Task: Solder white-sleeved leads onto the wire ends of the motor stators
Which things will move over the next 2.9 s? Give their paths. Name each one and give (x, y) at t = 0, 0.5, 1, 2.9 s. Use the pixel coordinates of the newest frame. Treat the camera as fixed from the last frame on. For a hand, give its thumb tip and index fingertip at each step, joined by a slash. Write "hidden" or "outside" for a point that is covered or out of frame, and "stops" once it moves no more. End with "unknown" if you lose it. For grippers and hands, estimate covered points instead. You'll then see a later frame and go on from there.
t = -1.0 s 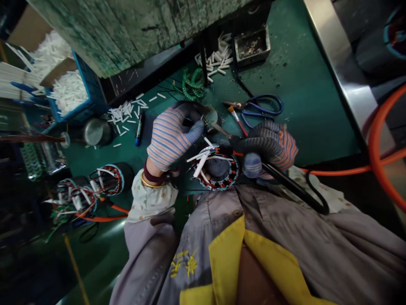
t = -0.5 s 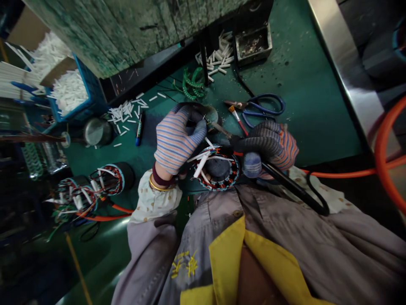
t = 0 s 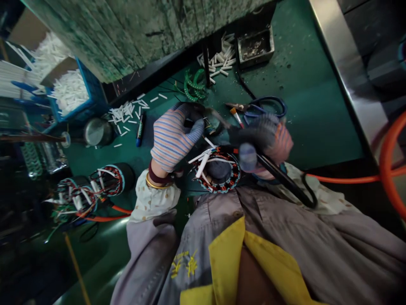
black soldering iron: (242, 139) (241, 146) (245, 148) (274, 58)
left hand: (202, 121)/(196, 122) (198, 124)/(196, 124) (202, 122)/(197, 121) (202, 117)/(201, 104)
right hand: (233, 143)/(225, 135) (224, 151)/(228, 147) (239, 158)/(230, 149) (256, 74)/(256, 56)

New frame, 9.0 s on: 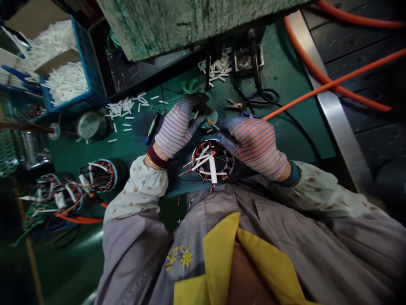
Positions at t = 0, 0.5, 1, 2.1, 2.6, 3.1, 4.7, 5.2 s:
black soldering iron: (254, 58) (254, 58) (254, 58) (254, 58) (254, 58) (254, 58) (237, 133) (243, 155)
small red-handled brush: (219, 130) (227, 106) stops
short white insulating sleeve: hidden hidden hidden (194, 120) (199, 120) (203, 124) hidden hidden
left hand: (206, 117)/(205, 101) (194, 126)/(196, 112) (207, 167)/(204, 166) (200, 121)/(194, 116) (211, 120)/(197, 115) (215, 124)/(201, 120) (217, 128)/(209, 133) (220, 134)/(203, 131)
right hand: (218, 135)/(221, 132) (226, 124)/(224, 114) (255, 182)/(248, 184) (210, 128)/(219, 140) (210, 129)/(214, 139) (212, 134)/(215, 141) (221, 135)/(215, 121) (226, 166)/(228, 159)

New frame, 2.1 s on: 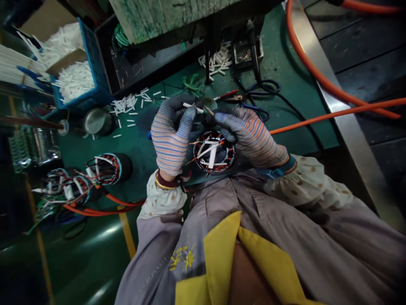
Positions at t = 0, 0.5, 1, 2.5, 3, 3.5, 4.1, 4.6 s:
black soldering iron: (253, 49) (253, 49) (253, 49) (235, 122) (243, 146) (247, 144) (244, 143) (241, 142)
short white insulating sleeve: (193, 108) (197, 107) (201, 111) hidden hidden hidden hidden hidden
left hand: (198, 107)/(193, 105) (208, 105)/(196, 103) (213, 109)/(200, 108) (216, 117)/(208, 123) (219, 125)/(203, 123) (214, 124)/(201, 123) (212, 116)/(202, 119) (210, 120)/(202, 123)
right hand: (208, 114)/(218, 128) (208, 115)/(213, 127) (210, 118)/(214, 130) (220, 124)/(215, 113) (226, 157)/(229, 151) (229, 150)/(227, 142) unknown

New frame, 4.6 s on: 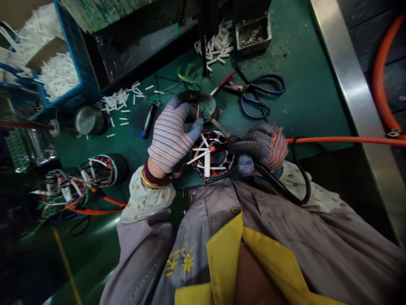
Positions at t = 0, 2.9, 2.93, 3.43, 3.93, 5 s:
black soldering iron: (241, 147) (239, 141) (239, 141) (239, 139) (223, 116) (237, 130)
left hand: (207, 120)/(198, 123) (203, 112)/(196, 114) (203, 113)/(196, 115) (200, 114)/(197, 115) (203, 113)/(199, 113) (202, 109)/(196, 111)

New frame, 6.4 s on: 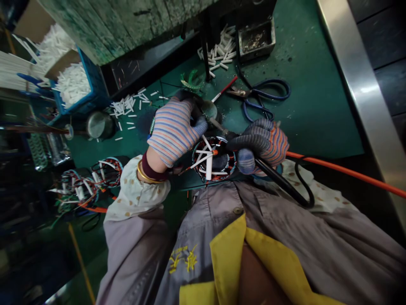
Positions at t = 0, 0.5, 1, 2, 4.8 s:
black soldering iron: (242, 144) (292, 37) (259, 37) stops
blue and black marker pen: (152, 126) (152, 126) (152, 126) (180, 185) (149, 155)
small curved green circuit board: hidden hidden (220, 115) (206, 110) hidden
left hand: (202, 120)/(196, 119) (201, 119)/(199, 118) (207, 113)/(211, 113) (180, 181)/(185, 171) (151, 97)/(144, 102)
right hand: (237, 155)/(224, 146) (276, 26)/(267, 14) (229, 134)/(224, 126) (247, 178)/(230, 175) (309, 160)/(291, 133)

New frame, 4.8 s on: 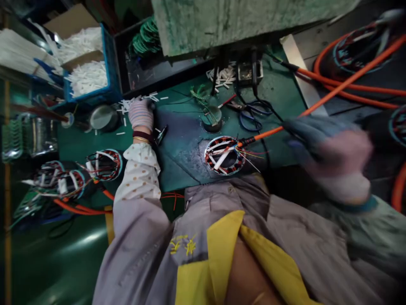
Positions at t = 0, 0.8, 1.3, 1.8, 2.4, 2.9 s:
left hand: (162, 102)/(153, 106) (184, 125)/(183, 119) (223, 137)/(221, 139) unknown
right hand: (290, 157)/(277, 137) (255, 147)/(252, 142) (246, 147)/(239, 139) (231, 130)/(228, 138) (230, 128)/(228, 136) (233, 130)/(233, 143)

